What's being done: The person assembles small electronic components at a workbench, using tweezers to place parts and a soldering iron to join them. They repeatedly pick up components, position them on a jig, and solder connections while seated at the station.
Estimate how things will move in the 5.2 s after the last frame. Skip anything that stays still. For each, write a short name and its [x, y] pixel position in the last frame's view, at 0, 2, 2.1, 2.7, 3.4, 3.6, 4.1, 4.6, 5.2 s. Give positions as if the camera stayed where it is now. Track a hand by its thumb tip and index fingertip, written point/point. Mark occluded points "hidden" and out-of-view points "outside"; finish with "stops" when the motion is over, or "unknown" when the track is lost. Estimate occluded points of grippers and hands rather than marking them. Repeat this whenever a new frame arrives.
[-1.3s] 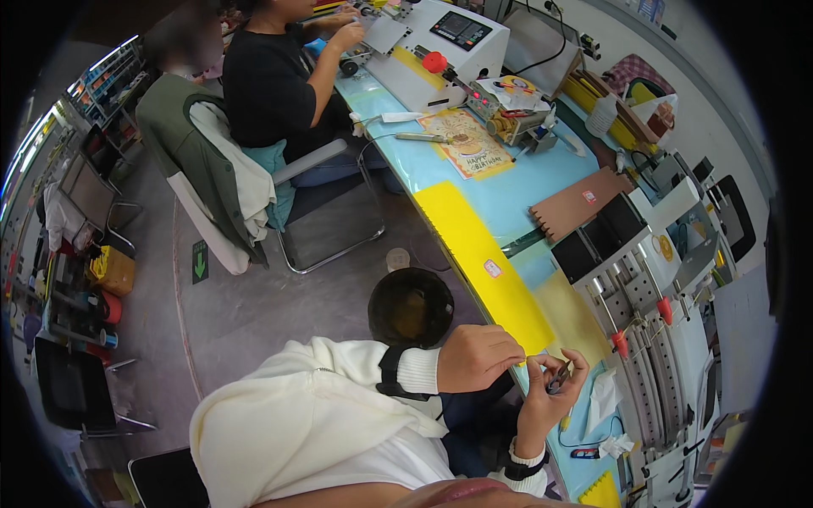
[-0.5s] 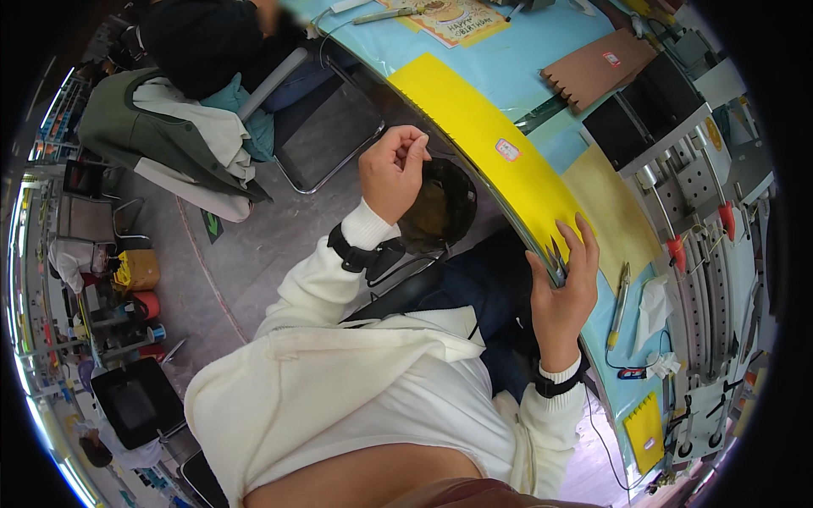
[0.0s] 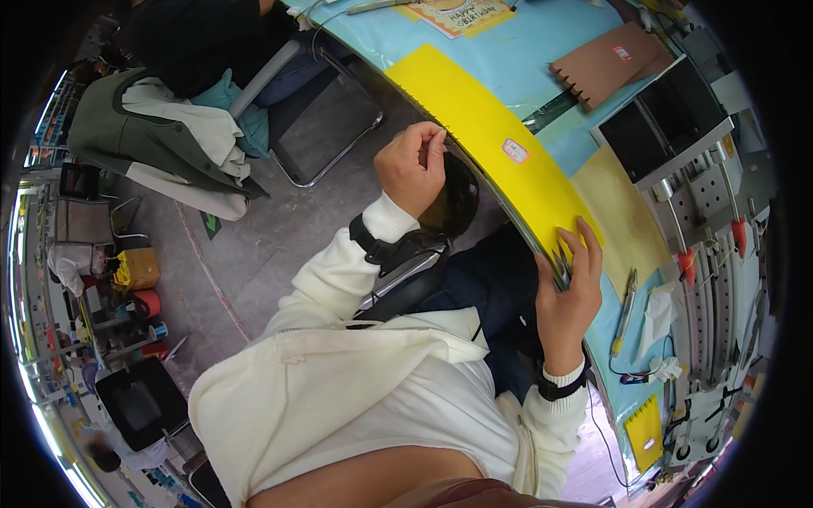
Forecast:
small dark metal thread snips: [563, 267] [623, 364] [627, 379] [619, 483] [635, 464] [644, 462] [644, 450] [670, 447] [660, 439]
left hand: [440, 135]/[435, 134] [437, 142]/[434, 123] [476, 165]/[477, 148] [612, 425]/[617, 426] [612, 429]/[624, 426] [615, 424]/[622, 421] [625, 450]/[631, 440] [660, 449]/[662, 440] [672, 433]/[670, 423]
right hand: [548, 256]/[565, 233] [618, 330]/[628, 324] [627, 343]/[637, 337] [624, 471]/[629, 472] [636, 457]/[644, 463] [646, 449]/[653, 454] [664, 424]/[667, 417] [676, 417]/[686, 409] [666, 409]/[683, 400]

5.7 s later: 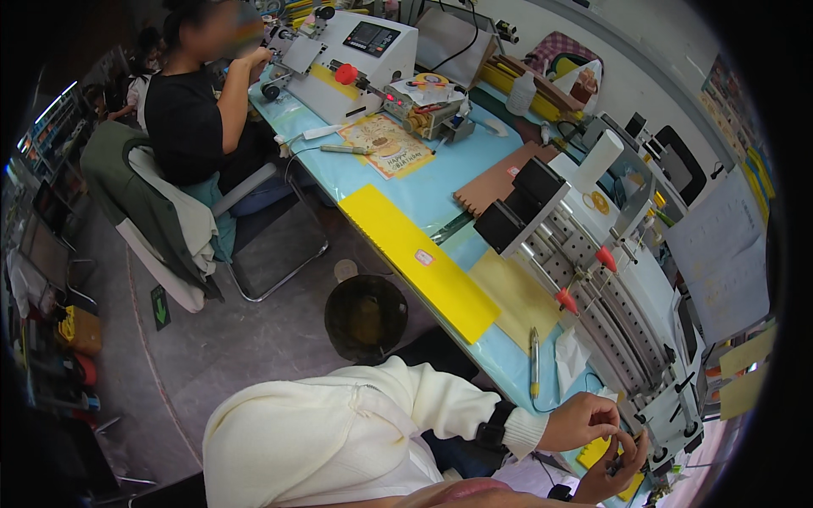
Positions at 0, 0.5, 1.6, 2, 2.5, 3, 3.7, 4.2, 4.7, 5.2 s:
small dark metal thread snips: [615, 465] [616, 463] [634, 456] [653, 431] [658, 429] [591, 320] [613, 431] [617, 449] [619, 465] [621, 480]
left hand: [612, 433]/[607, 430] [606, 451]/[603, 448] [577, 412]/[580, 412] [593, 387]/[592, 387] [572, 334]/[573, 333] [553, 334]/[556, 332] [590, 408]/[586, 407] [591, 418]/[590, 411] [584, 427]/[586, 418] [582, 423]/[593, 409]
right hand: [609, 439]/[629, 423] [608, 440]/[630, 423] [628, 446]/[655, 421] [652, 436]/[674, 401] [648, 421]/[674, 391] [585, 321]/[595, 312] [595, 405]/[616, 384] [625, 400]/[646, 385] [643, 424]/[655, 415] [620, 464]/[640, 456]

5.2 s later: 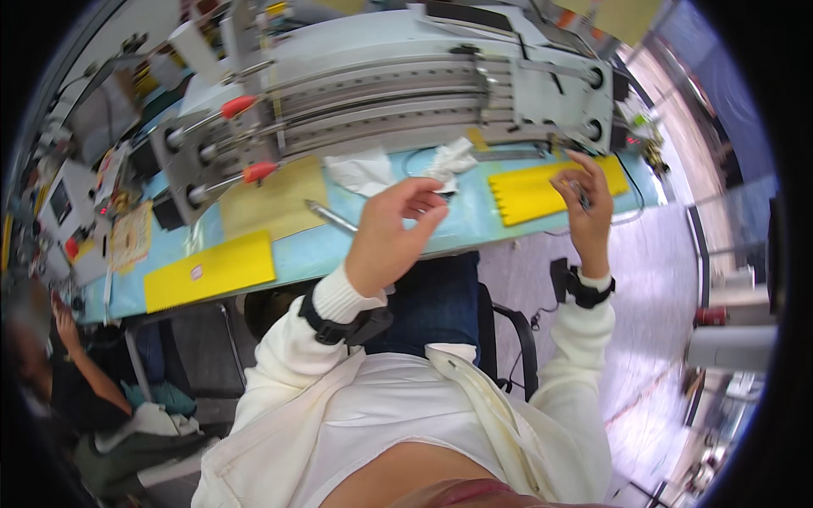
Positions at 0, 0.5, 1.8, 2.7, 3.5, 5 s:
small dark metal thread snips: [583, 197] [593, 189] hidden hidden [494, 190] [543, 106]
left hand: [442, 213]/[441, 187] [458, 182]/[447, 141] [535, 225]/[532, 216] [530, 196]/[529, 194] [417, 186]/[415, 196] [355, 176]/[369, 171]
right hand: [561, 186]/[571, 158] [573, 170]/[595, 150] [554, 127]/[560, 114] [544, 116]/[552, 94] [479, 179]/[456, 131] [510, 95]/[513, 41]

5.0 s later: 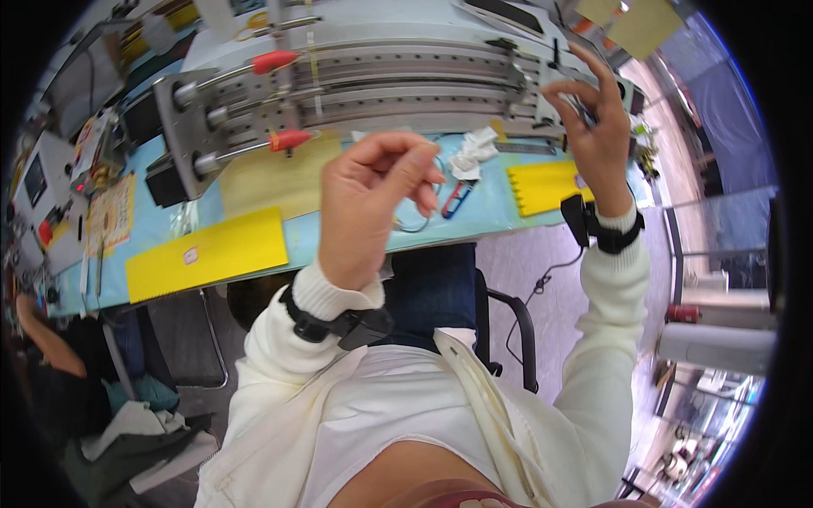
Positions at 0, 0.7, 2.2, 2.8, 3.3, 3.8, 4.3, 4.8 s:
small dark metal thread snips: [583, 112] [600, 94] [594, 193] [622, 100] [595, 87] [588, 86] [598, 100] [609, 119]
left hand: [422, 152]/[431, 149] [412, 135]/[421, 130] [533, 174]/[527, 169] [555, 84]/[549, 77] [542, 61]/[530, 58] [538, 63]/[530, 59] [539, 70]/[535, 66] [545, 77]/[540, 80]
right hand: [552, 96]/[567, 49] [583, 89]/[590, 49] [577, 181]/[580, 160] [594, 99]/[599, 85] [576, 83]/[597, 53] [588, 93]/[592, 59] [574, 75]/[574, 46] [580, 82]/[600, 58]

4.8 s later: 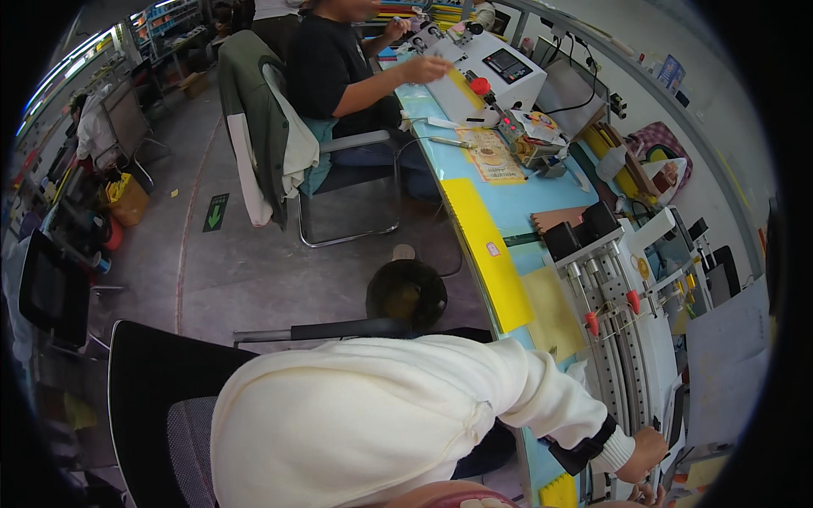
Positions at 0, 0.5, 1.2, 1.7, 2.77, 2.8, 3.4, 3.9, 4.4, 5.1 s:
small dark metal thread snips: [631, 507] outside [597, 502] [630, 434] [525, 360] [518, 355] [493, 333] [515, 323] [526, 338] [521, 332]
thin clear line with yellow tip: hidden hidden [611, 463] [612, 410] [495, 302] [488, 295] [468, 277] [478, 271] [511, 308] [502, 309]
left hand: [640, 465]/[637, 463] [629, 488]/[630, 484] [607, 458]/[604, 458] [606, 401]/[604, 398] [486, 273]/[486, 274] [477, 263]/[477, 264] [460, 238]/[459, 239] [462, 237]/[455, 235] [510, 296]/[511, 300] [506, 301]/[503, 296]
right hand: [646, 485]/[669, 481] [630, 497]/[652, 503] [607, 475]/[641, 482] [613, 412]/[663, 386] [528, 351]/[526, 335] [516, 351]/[515, 331] [483, 333]/[484, 317] [494, 311]/[491, 311] [508, 318]/[508, 314] [503, 316]/[502, 320]

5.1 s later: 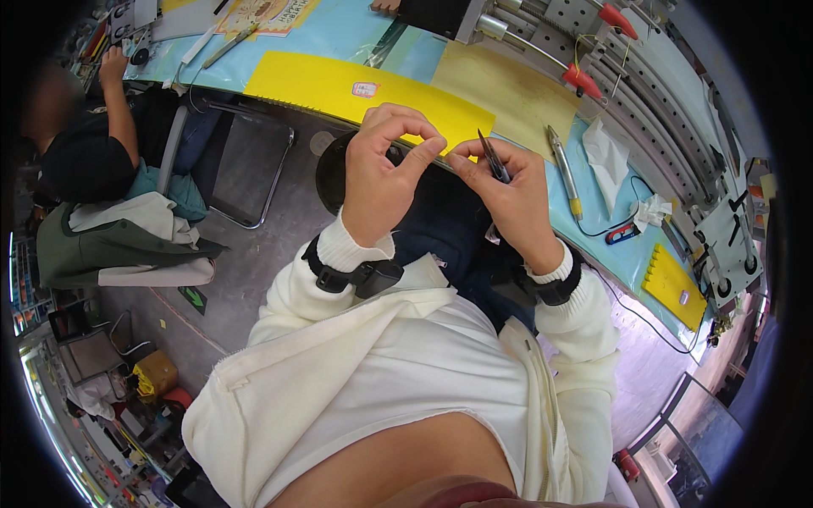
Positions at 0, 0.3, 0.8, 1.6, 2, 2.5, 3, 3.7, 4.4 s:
small dark metal thread snips: [493, 160] [491, 166] [481, 161] [676, 315] [673, 292] [666, 285] [672, 303] [663, 293] [665, 293]
left hand: [438, 143]/[428, 139] [423, 130]/[415, 129] [428, 138]/[419, 136] [585, 252]/[584, 248] [662, 283]/[662, 274] [654, 268]/[652, 260] [666, 258]/[662, 254] [669, 257]/[670, 245] [716, 245]/[714, 235]
right hand: [452, 163]/[457, 163] [450, 170]/[451, 163] [448, 163]/[449, 156] [667, 296]/[678, 288] [660, 284]/[686, 267] [657, 281]/[689, 261] [662, 291]/[690, 275] [659, 285]/[690, 263] [657, 285]/[681, 270]

